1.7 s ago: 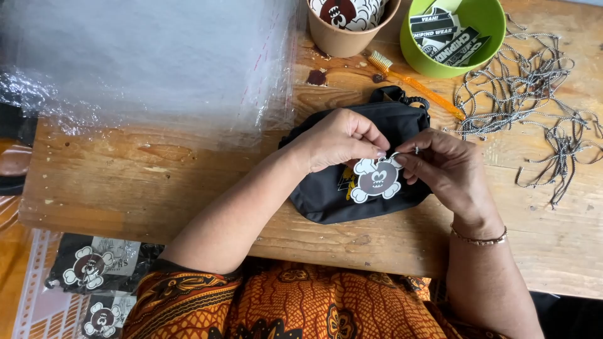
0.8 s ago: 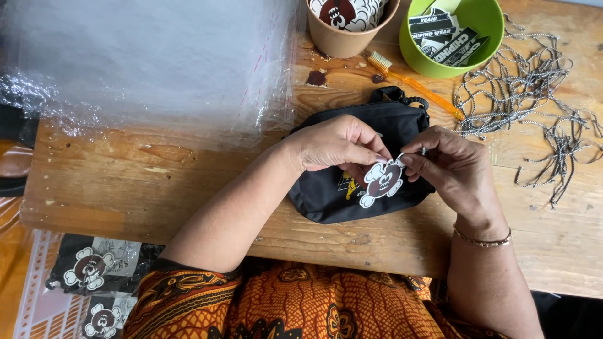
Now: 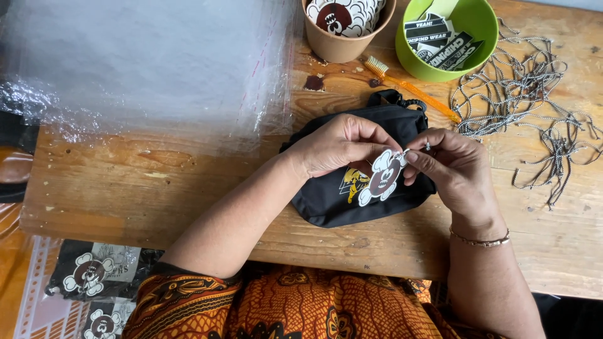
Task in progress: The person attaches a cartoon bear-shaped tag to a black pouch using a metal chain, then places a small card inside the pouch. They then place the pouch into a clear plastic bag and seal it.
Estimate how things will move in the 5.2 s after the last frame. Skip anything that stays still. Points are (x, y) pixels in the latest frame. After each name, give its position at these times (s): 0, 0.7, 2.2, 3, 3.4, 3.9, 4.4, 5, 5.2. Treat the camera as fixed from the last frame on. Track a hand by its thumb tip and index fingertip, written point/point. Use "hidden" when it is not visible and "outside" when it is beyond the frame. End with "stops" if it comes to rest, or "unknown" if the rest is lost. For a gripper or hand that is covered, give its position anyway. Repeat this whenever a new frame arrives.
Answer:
cartoon bear-shaped tag: (383, 178) (389, 175) (380, 191) (377, 171) (385, 172) (385, 174) (386, 184) (404, 178) (399, 191)
black pouch with yellow print: (356, 172) (356, 172) (356, 172) (356, 172) (356, 172) (356, 172) (356, 172) (360, 187) (358, 188)
short metal ball chain: (405, 151) (407, 148) (396, 154) (395, 143) (400, 132) (395, 142) (400, 136) (427, 149) (423, 157)
left hand: (392, 150)/(400, 153) (398, 153)/(402, 152) (394, 147)/(386, 148) (366, 119)/(363, 117) (377, 127)/(373, 124) (382, 136)/(377, 124) (396, 136)/(398, 129) (394, 153)/(388, 122) (389, 156)/(377, 139)
right hand: (408, 157)/(409, 152) (407, 152)/(407, 148) (400, 155)/(401, 144) (394, 152)/(392, 154) (395, 147)/(394, 140) (410, 133)/(411, 138) (395, 141)/(390, 142) (428, 154)/(428, 160) (424, 169)/(420, 175)

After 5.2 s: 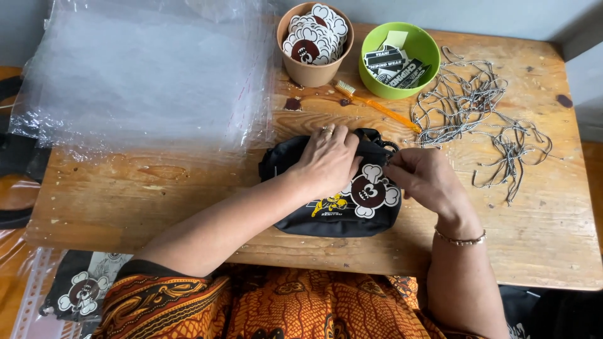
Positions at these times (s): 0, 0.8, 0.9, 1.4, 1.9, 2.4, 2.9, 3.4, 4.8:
cartoon bear-shaped tag: (369, 191) (357, 183) (358, 184) (357, 179) (355, 178) (353, 182) (354, 183) (363, 181) (366, 183)
short metal ball chain: (387, 160) (377, 153) (377, 153) (373, 149) (369, 149) (366, 150) (365, 152) (367, 152) (370, 152)
left hand: (359, 162)/(349, 148) (370, 143)/(366, 146) (365, 143)/(364, 148) (367, 133)/(366, 133) (361, 134)/(368, 135) (353, 141)/(352, 145) (353, 143)/(359, 136) (354, 144)/(355, 143) (367, 145)/(365, 141)
right hand: (389, 171)/(387, 176) (379, 160)/(376, 157) (377, 161)/(375, 158) (377, 147)/(374, 152) (377, 141)/(375, 146) (371, 140)/(370, 145) (371, 141)/(370, 142) stops

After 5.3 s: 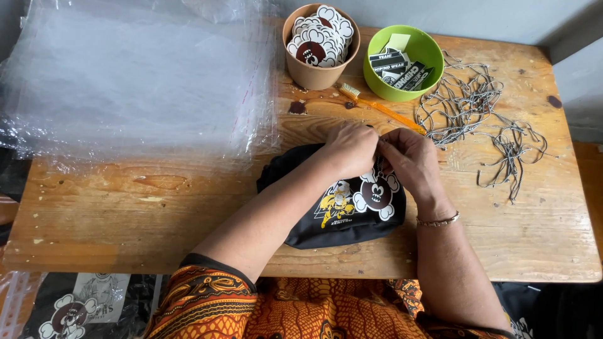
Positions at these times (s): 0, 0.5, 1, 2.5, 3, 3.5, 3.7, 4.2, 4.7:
short metal ball chain: (378, 158) (379, 150) (380, 140) hidden hidden hidden hidden hidden hidden
left hand: (368, 154)/(368, 149) (374, 148)/(372, 142) (375, 140)/(381, 135) (371, 140)/(382, 131) (370, 142)/(382, 131) (370, 143)/(379, 129) (373, 144)/(378, 128) (375, 139)/(376, 124) (378, 147)/(381, 134)

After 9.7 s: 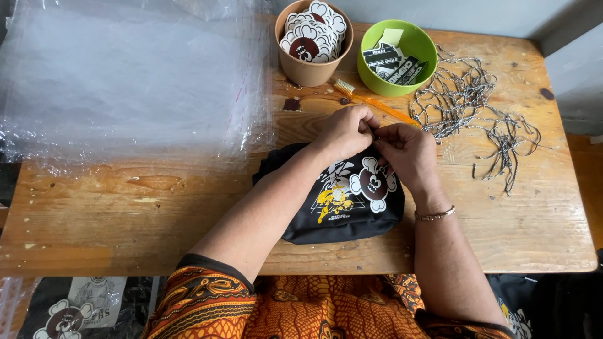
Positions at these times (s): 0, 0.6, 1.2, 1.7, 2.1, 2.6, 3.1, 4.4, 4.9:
left hand: (368, 137)/(379, 127) (371, 136)/(374, 123) (369, 139)/(379, 129) (371, 137)/(379, 128) (368, 136)/(380, 128) (369, 137)/(377, 125) (373, 137)/(371, 121) (370, 136)/(380, 132) (376, 144)/(374, 140)

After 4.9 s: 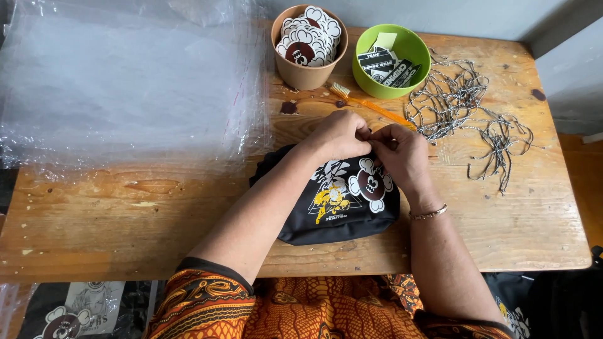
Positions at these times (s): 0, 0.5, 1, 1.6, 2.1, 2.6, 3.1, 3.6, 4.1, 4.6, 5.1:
left hand: (372, 145)/(370, 142) (368, 144)/(367, 143) (367, 141)/(367, 140) (366, 138)/(366, 139) (365, 137)/(367, 139) (365, 137)/(366, 136) (361, 138)/(367, 134) stops

